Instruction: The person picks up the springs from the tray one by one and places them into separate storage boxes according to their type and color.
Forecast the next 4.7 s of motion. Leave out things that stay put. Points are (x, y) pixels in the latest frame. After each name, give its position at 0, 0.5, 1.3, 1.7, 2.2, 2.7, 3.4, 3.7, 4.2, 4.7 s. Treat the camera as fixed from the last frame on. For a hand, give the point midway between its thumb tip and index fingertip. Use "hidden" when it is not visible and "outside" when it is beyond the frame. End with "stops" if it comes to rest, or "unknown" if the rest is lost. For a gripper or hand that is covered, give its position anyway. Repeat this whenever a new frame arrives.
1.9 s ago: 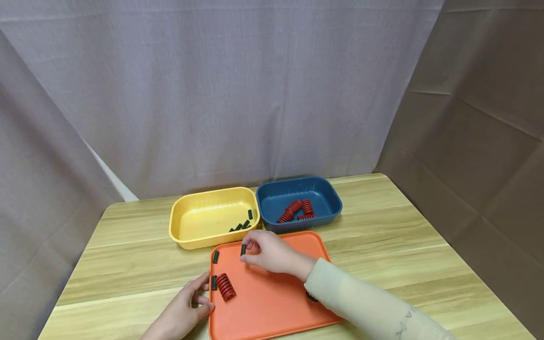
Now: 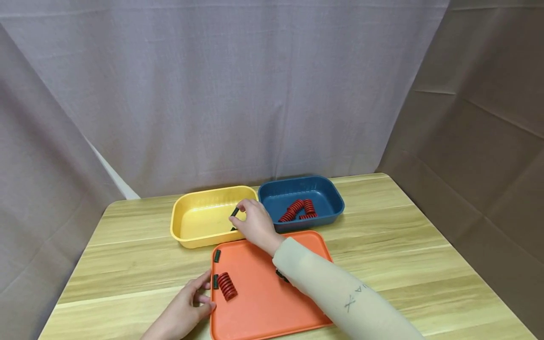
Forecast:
large red coil spring: (227, 286) (227, 286) (227, 286) (227, 286) (227, 286) (227, 286) (226, 286) (228, 286) (244, 270) (263, 239)
small dark green spring: (235, 212) (235, 213) (198, 215) stops
right hand: (243, 213) (243, 214) (241, 220) (241, 241) (244, 271) (240, 284) (237, 284) (237, 285) (253, 270) (273, 239)

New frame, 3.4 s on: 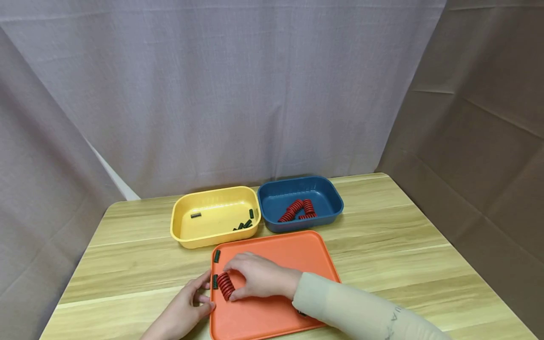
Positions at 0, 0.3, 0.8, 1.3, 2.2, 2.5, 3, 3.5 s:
large red coil spring: (226, 286) (227, 286) (244, 270) (263, 239) (321, 197) (325, 198) (326, 201) (326, 206)
right hand: (236, 284) (237, 285) (253, 270) (272, 239) (329, 197) (333, 198) stops

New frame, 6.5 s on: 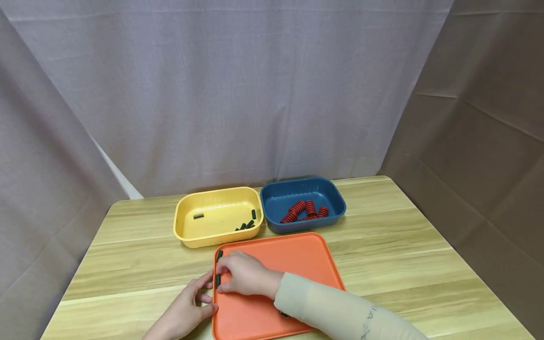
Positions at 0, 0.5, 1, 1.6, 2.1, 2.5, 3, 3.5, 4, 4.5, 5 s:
small dark green spring: (218, 280) (222, 278) (230, 262) (234, 219) (233, 211) (233, 212) (235, 214) (235, 218) (236, 221) stops
right hand: (229, 282) (233, 280) (240, 263) (242, 221) (242, 212) (243, 212) (243, 213) (242, 215) (235, 236) (232, 253) (230, 258)

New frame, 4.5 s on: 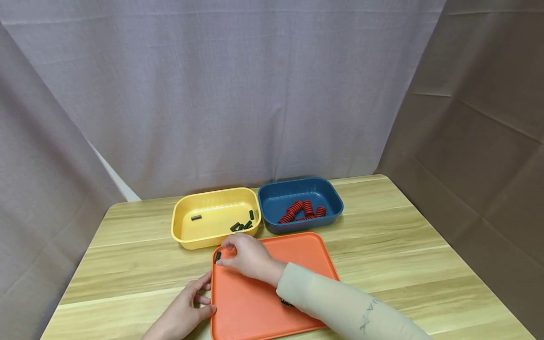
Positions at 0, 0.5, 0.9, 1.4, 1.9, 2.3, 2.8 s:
small dark green spring: (218, 257) (217, 258) (218, 257) (219, 256) (223, 255) (220, 243) hidden

